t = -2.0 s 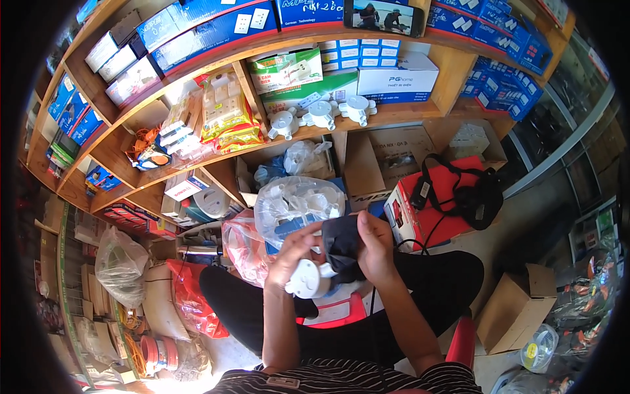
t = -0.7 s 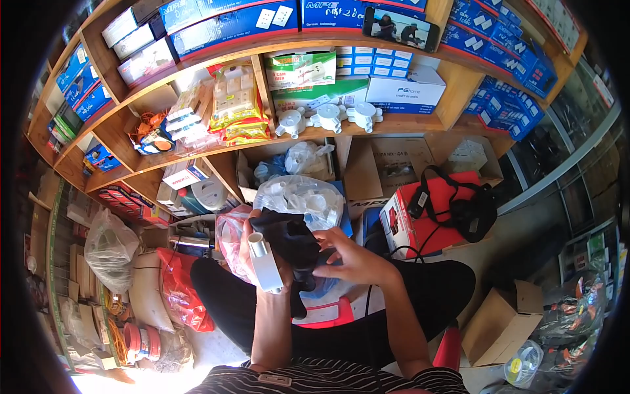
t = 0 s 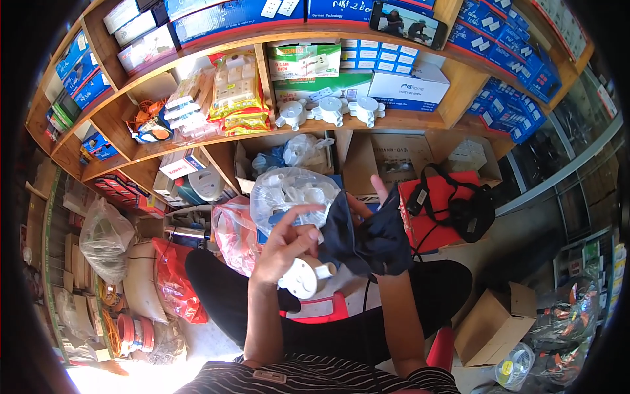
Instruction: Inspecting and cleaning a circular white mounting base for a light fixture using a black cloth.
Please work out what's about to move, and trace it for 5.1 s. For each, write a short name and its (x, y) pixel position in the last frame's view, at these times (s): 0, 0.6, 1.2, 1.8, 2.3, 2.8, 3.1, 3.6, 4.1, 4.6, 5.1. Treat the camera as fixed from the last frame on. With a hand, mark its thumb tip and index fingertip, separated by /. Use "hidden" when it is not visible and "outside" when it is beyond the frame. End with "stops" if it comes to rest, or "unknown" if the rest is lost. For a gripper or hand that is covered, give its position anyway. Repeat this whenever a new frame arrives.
round white plastic mounting base: (304, 277) (281, 274) (286, 264) (322, 237) (294, 232) (276, 221) (290, 220) (297, 226) (292, 228) (301, 213) hidden
black cloth: (366, 239) (349, 271) (303, 248) (340, 233) (312, 256) (311, 243) (314, 220) (317, 249) (314, 258) (317, 248) (290, 239)
left hand: (317, 233)/(320, 210) (287, 236)/(291, 230) (287, 223)/(290, 219) (313, 225)/(321, 228) (283, 214)/(293, 215) (259, 205)/(274, 196) (275, 205)/(295, 193) (287, 207)/(301, 204) (275, 209)/(291, 206) (290, 211)/(282, 206) (293, 227)/(293, 209)
right hand: (372, 216)/(366, 184) (335, 246)/(309, 249) (302, 258)/(306, 242) (343, 213)/(343, 219) (314, 237)/(311, 235) (310, 246)/(312, 230) (317, 245)/(315, 226) (308, 246)/(324, 235) (315, 239)/(316, 234) (317, 230)/(329, 226) (316, 228)/(314, 213)

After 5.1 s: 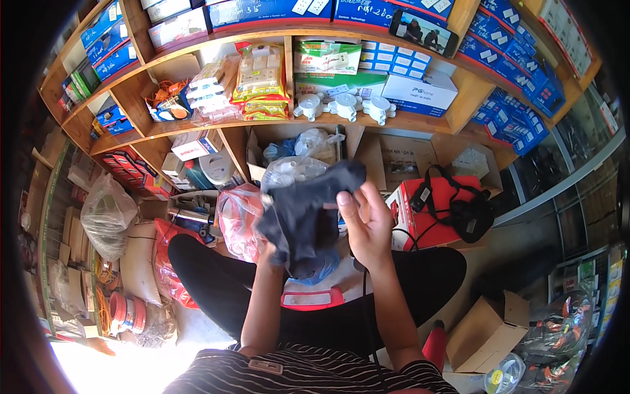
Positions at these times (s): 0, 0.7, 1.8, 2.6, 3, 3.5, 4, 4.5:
round white plastic mounting base: hidden hidden (290, 220) (293, 212) (285, 214) (293, 211) (272, 209) (280, 211)
black cloth: (305, 215) (299, 219) (320, 228) (323, 219) (333, 210) (313, 234) (329, 213) (297, 236)
left hand: (307, 207)/(307, 192) (279, 201)/(292, 192) (300, 212)/(293, 219) (281, 192)/(299, 195) (270, 189)/(288, 188) (275, 198)/(290, 198) (245, 192)/(259, 188) (267, 192)/(282, 195)
right hand: (335, 199)/(334, 187) (316, 222)/(325, 203) (315, 242)/(311, 220) (309, 224)/(326, 195) (325, 216)/(339, 192) (314, 227)/(322, 216) (312, 220)/(325, 189) (309, 245)/(300, 216)

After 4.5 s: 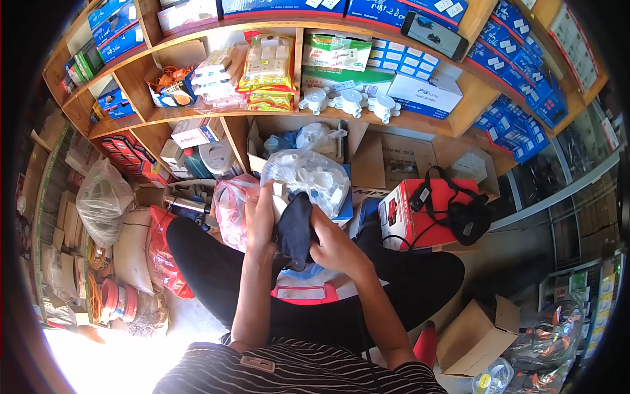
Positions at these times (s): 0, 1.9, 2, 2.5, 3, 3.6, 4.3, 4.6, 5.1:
round white plastic mounting base: (280, 203) hidden hidden hidden hidden (284, 168) (313, 201) (320, 196) (332, 188)
black cloth: (295, 230) (319, 195) (335, 192) (327, 136) (279, 160) (312, 162) (319, 167) (320, 172) (347, 192)
left hand: (267, 183)/(282, 187) (310, 191)/(304, 169) (322, 193)/(316, 173) (308, 134)/(332, 124) (278, 144)/(295, 137) (266, 163)/(296, 145) (294, 170)/(319, 163) (303, 174)/(311, 158) (342, 184)/(326, 150)
right hand: (307, 239)/(300, 209) (329, 173)/(336, 188) (346, 155)/(333, 183) (323, 154)/(334, 136) (287, 180)/(295, 175) (296, 191)/(313, 179) (327, 174)/(330, 166) (319, 191)/(323, 182) (344, 180)/(343, 175)

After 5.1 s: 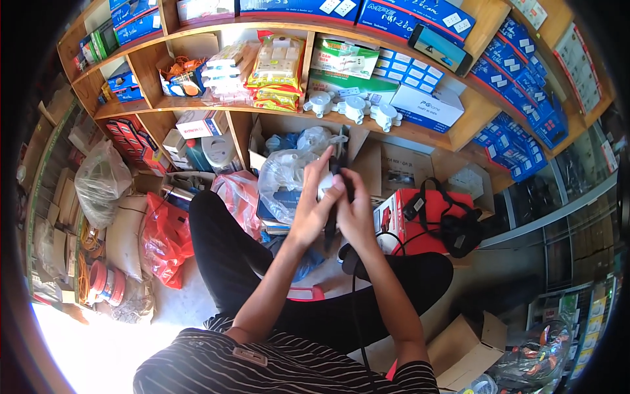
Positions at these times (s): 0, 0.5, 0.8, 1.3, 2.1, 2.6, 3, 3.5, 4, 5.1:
round white plastic mounting base: (327, 186) (302, 196) (291, 184) (294, 189) (310, 181) (290, 193) (300, 192) (321, 188) (303, 189) (298, 186)
black cloth: (341, 192) (320, 197) (326, 196) (327, 204) (330, 203) (307, 198) (316, 204) (333, 206) (322, 195) (319, 176)
left hand: (336, 183)/(324, 150) (316, 195)/(308, 156) (282, 173)/(292, 151) (273, 170)/(304, 155) (278, 166)/(318, 156) (251, 159)/(309, 160) (281, 163)/(315, 176) (319, 178)/(334, 177) (292, 166)/(324, 173) (284, 174)/(310, 173)
right hand: (339, 180)/(338, 175) (315, 196)/(306, 199) (349, 179)/(335, 178) (348, 178)/(328, 179) (315, 197)/(319, 192) (306, 228)/(303, 195) (314, 221)/(315, 207) (319, 199)/(321, 195) (311, 201)/(328, 185) (301, 210)/(319, 178)

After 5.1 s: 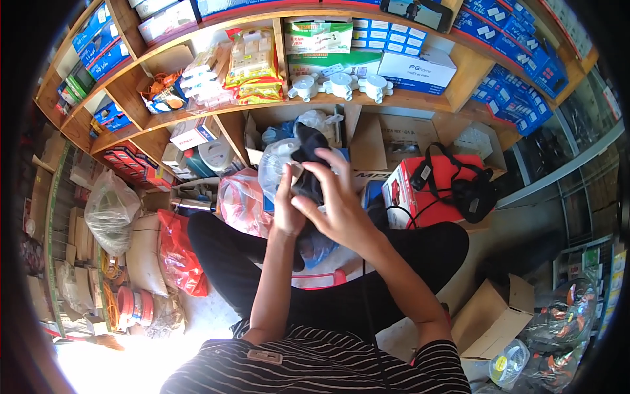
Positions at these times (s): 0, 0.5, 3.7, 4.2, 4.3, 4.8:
black cloth: (311, 163) (306, 174) (283, 176) (288, 175) (288, 175) (315, 170)
left hand: (279, 166)/(305, 160) (266, 173)/(298, 148) (266, 166)/(284, 160) (270, 164)/(290, 157) (271, 163)/(292, 156) (264, 164)/(307, 147)
right hand: (300, 200)/(311, 164) (308, 208)/(301, 184) unknown

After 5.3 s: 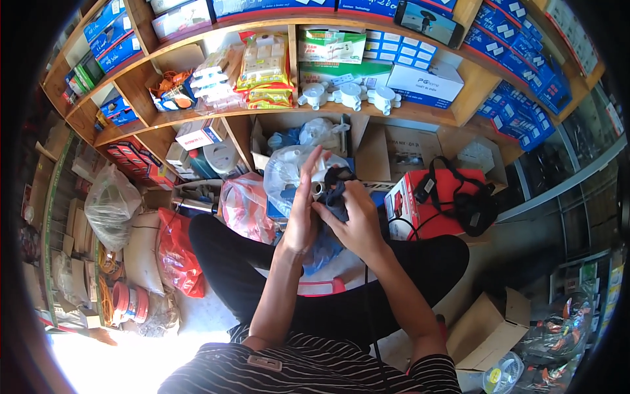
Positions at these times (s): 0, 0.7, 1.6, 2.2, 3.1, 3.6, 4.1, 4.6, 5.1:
round white plastic mounting base: (319, 189) (331, 177) hidden hidden (297, 169) (310, 173) (316, 162) (313, 176) (314, 186)
black cloth: (337, 193) (399, 175) (317, 184) (311, 201) (325, 184) (332, 173) (347, 189) (341, 204) (344, 184)
left hand: (303, 173)/(321, 150) (326, 178)/(331, 167) (294, 176)/(312, 169) (282, 183)/(292, 170) (275, 165)/(293, 150) (304, 175)/(298, 157) (315, 181)/(297, 166) (314, 187)/(296, 145) (318, 179)/(313, 177)
right hand: (320, 206)/(332, 187) (407, 171)/(401, 162) (336, 207)/(341, 176) (321, 220)/(325, 178) (321, 212)/(324, 177) (323, 210)/(345, 164) (331, 198)/(334, 185) (337, 193)/(334, 197) (321, 206)/(339, 179)

